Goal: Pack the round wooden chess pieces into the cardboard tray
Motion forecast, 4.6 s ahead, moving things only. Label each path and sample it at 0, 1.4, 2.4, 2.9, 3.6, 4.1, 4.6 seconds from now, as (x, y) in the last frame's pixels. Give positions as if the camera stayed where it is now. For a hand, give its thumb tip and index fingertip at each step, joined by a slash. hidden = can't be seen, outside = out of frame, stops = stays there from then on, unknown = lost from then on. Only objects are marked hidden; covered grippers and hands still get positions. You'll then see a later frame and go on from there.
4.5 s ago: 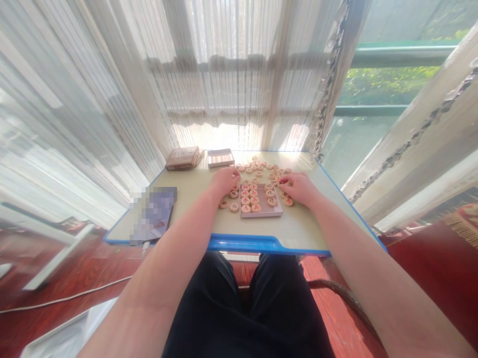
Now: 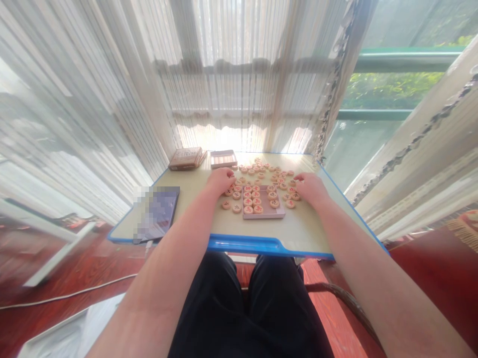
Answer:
right hand: (300, 184)/(294, 180) (289, 195)/(283, 190) (279, 203)/(277, 200) (266, 208)/(268, 208) (268, 204)/(269, 207) (267, 205)/(269, 205) (266, 207)/(265, 204)

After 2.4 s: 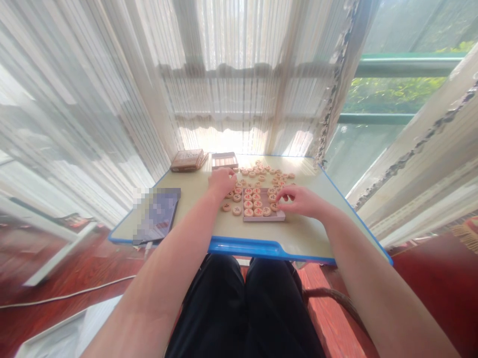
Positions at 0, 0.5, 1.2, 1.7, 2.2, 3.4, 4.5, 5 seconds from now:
right hand: (279, 207)/(278, 204) (266, 212)/(269, 211) (268, 208)/(269, 210) (267, 209)/(269, 209) (266, 210)/(265, 208) (272, 207)/(271, 205) (276, 207)/(277, 205) (295, 189)/(295, 190)

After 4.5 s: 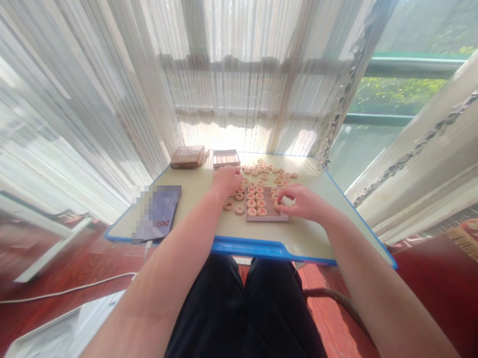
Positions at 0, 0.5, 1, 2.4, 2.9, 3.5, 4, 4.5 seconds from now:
round wooden chess piece: hidden (298, 202) (300, 200) (275, 211) (272, 211) (273, 212) (275, 212) (280, 211)
left hand: (240, 175)/(239, 176) (241, 174)/(240, 175) (250, 172)/(249, 169) (248, 178)/(246, 176) stops
right hand: (279, 206)/(281, 204) (299, 189)/(298, 189) (300, 203)/(301, 201) (273, 212)/(270, 212) (274, 211)/(268, 213) (273, 213)/(269, 213) (278, 211)/(272, 216) (286, 210)/(276, 215)

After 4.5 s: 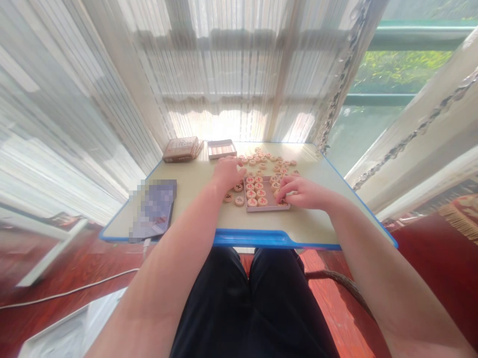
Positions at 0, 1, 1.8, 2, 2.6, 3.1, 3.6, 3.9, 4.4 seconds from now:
right hand: (286, 198)/(276, 204) (279, 195)/(278, 194) (277, 190)/(273, 185) (278, 191)/(272, 185) (279, 187)/(274, 188) (279, 190)/(275, 189) (282, 182)/(276, 182) (294, 171)/(293, 169) (286, 175)/(286, 174)

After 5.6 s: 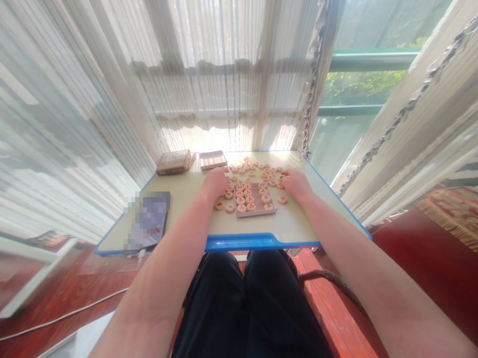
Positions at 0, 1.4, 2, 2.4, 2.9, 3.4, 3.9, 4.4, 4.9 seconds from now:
left hand: (223, 177)/(229, 172) (224, 182)/(234, 178) (222, 183)/(229, 172) (222, 181)/(229, 172) (229, 180)/(239, 178) (236, 180)/(237, 178) (235, 178)/(238, 178) (223, 178)/(230, 175) (229, 180)/(224, 178)

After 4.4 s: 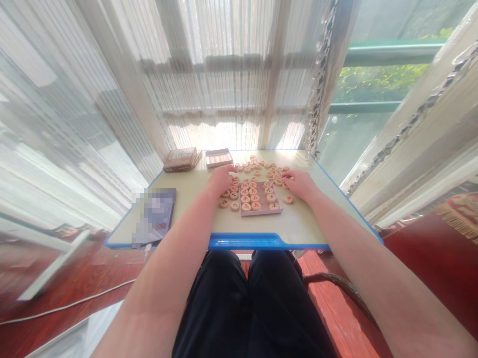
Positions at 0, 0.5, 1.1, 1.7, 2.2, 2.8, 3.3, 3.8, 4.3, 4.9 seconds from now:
left hand: (228, 177)/(235, 173) (234, 179)/(229, 176) (228, 177)/(229, 174) (261, 178)/(259, 174) (264, 179)/(262, 177) (263, 175)/(264, 175) (242, 170)/(243, 172) stops
right hand: (284, 179)/(281, 177) (284, 178)/(281, 175) (283, 179)/(282, 174) (263, 185)/(260, 177) (264, 184)/(262, 179) (267, 185)/(264, 178) (273, 208)/(273, 203) (273, 209)/(272, 204) (276, 206)/(274, 205) (276, 198)/(272, 199)

